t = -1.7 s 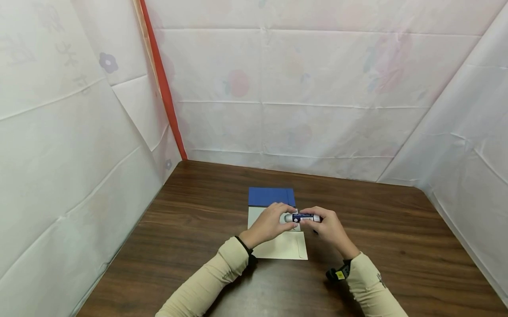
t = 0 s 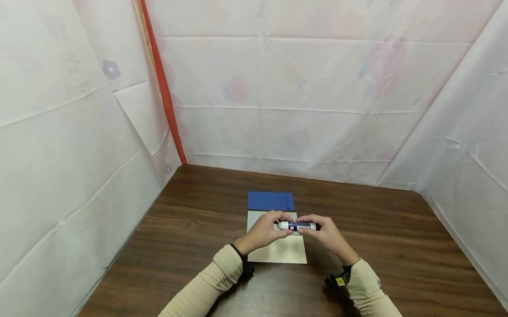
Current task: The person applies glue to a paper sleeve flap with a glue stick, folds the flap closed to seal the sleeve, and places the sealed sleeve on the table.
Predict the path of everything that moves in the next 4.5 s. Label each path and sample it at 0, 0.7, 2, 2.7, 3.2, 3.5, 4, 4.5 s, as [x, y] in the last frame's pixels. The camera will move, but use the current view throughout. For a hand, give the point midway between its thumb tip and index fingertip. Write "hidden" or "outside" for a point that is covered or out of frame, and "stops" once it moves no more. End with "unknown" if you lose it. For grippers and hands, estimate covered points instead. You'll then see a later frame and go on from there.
right hand: [291, 227] [292, 229] [292, 236] [292, 238] [293, 240] [291, 238] [295, 241] [296, 234]

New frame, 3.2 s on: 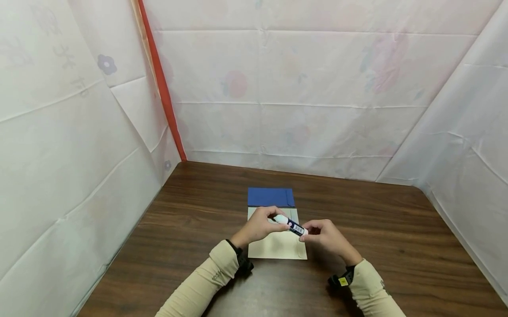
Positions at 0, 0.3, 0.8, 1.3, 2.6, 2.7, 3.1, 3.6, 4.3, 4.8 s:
right hand: [293, 237] [291, 235] [295, 238] [296, 231] [292, 229] [293, 230] [292, 231] [290, 228] [288, 227] [287, 224]

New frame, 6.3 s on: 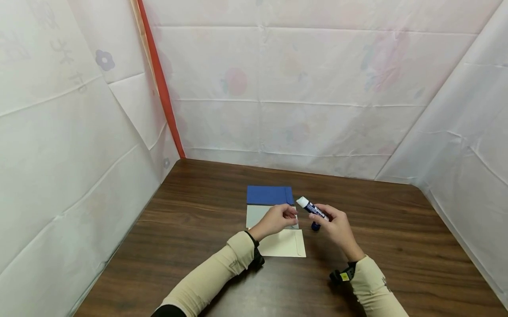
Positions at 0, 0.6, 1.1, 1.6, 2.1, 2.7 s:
left hand: [292, 219] [303, 222] [309, 226] stops

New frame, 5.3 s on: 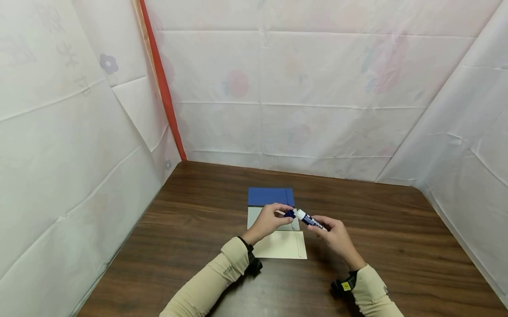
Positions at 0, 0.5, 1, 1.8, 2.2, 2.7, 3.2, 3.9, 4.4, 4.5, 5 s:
right hand: [303, 224] [300, 228] [298, 231] [297, 230] [297, 229] [296, 225] [293, 230] [290, 230] [291, 230] [291, 230] [296, 228]

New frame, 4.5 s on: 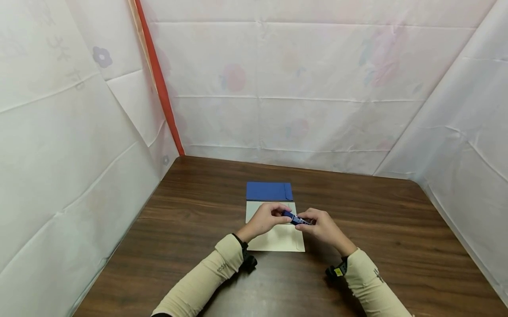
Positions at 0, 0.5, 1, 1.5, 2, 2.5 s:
blue and white glue stick: [302, 221] [304, 218] [311, 213] [319, 215] stops
dark blue glue stick cap: [289, 215] [292, 213] [301, 208] [309, 209] [311, 212] [311, 212]
left hand: [285, 217] [282, 212] [277, 209] [271, 208] [266, 206] [265, 206]
right hand: [289, 225] [293, 223] [302, 217] [311, 217] stops

